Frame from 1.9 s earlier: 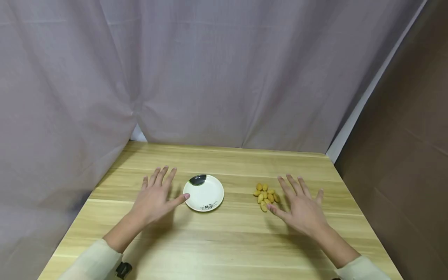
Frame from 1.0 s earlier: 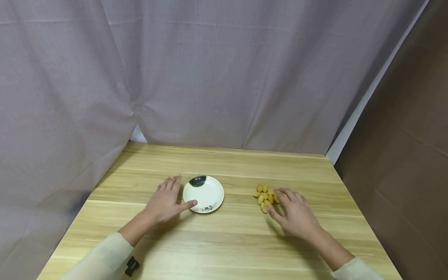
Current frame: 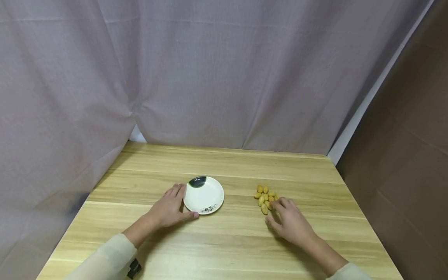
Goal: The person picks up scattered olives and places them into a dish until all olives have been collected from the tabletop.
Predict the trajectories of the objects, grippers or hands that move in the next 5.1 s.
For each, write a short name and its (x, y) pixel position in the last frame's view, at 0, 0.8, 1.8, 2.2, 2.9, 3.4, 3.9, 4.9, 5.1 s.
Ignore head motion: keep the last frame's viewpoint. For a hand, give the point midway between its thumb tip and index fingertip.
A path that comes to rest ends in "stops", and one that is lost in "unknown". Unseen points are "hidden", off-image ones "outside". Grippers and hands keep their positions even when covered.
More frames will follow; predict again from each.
yellow olive: (265, 209) (264, 208) (258, 204) (247, 199) (229, 196) (217, 197) (209, 198) (205, 197) (205, 197)
right hand: (275, 210) (271, 208) (264, 203) (253, 199) (235, 196) (224, 197) (217, 197) stops

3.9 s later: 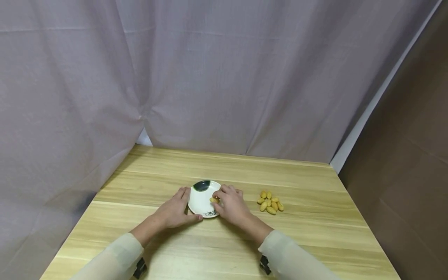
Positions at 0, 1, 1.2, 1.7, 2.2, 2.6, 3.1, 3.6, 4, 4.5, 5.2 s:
right hand: (220, 200) (217, 199) (217, 199) (222, 197) (239, 198) (257, 198) (268, 200) (270, 206) (269, 207) (267, 207) (264, 205)

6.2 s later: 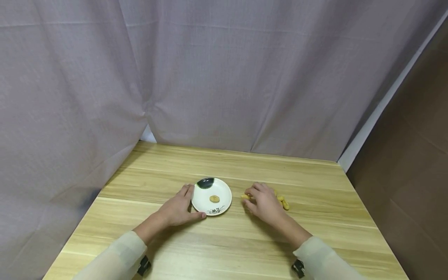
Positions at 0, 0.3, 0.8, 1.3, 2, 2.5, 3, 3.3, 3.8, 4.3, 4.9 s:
yellow olive: (246, 196) (238, 195) (225, 194) (220, 192) stops
right hand: (251, 197) (244, 195) (232, 194) (227, 192) (225, 192) (225, 193) (232, 192) (240, 192) (253, 194) (263, 195) (276, 196)

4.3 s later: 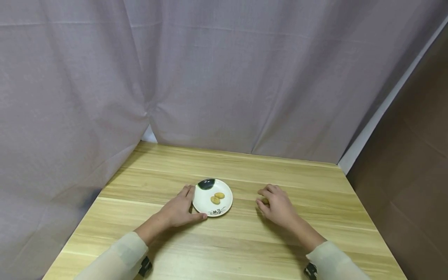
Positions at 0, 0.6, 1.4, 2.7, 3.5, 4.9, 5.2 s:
yellow olive: hidden hidden hidden (287, 206) (285, 199) (260, 194) (253, 193)
right hand: (264, 197) (277, 197) (288, 198) (292, 205) (290, 198) (264, 193) (258, 193)

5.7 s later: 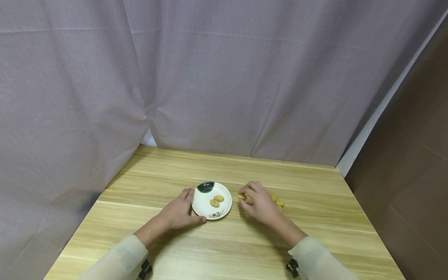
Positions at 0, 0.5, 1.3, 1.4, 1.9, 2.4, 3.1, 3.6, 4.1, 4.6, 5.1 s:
yellow olive: (242, 196) (231, 198) (220, 205) (218, 206) (213, 209) (210, 209) stops
right hand: (246, 196) (236, 199) (226, 205) (225, 206) (219, 209) (215, 209) (215, 209) (225, 205) (242, 203) (255, 202) (263, 202)

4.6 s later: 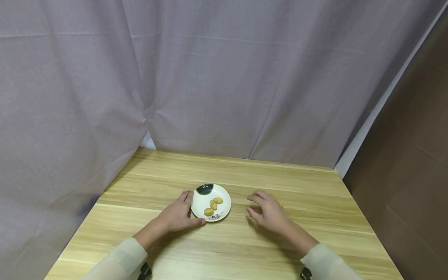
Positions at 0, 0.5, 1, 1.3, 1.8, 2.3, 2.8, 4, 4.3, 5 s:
yellow olive: (264, 205) (264, 205) (264, 205) (264, 205) (264, 205) (263, 205) (261, 203) (249, 200) (246, 199) (241, 197)
right hand: (254, 204) (262, 204) (269, 203) (270, 204) (270, 206) (270, 206) (267, 203) (255, 201) (252, 200) (247, 198)

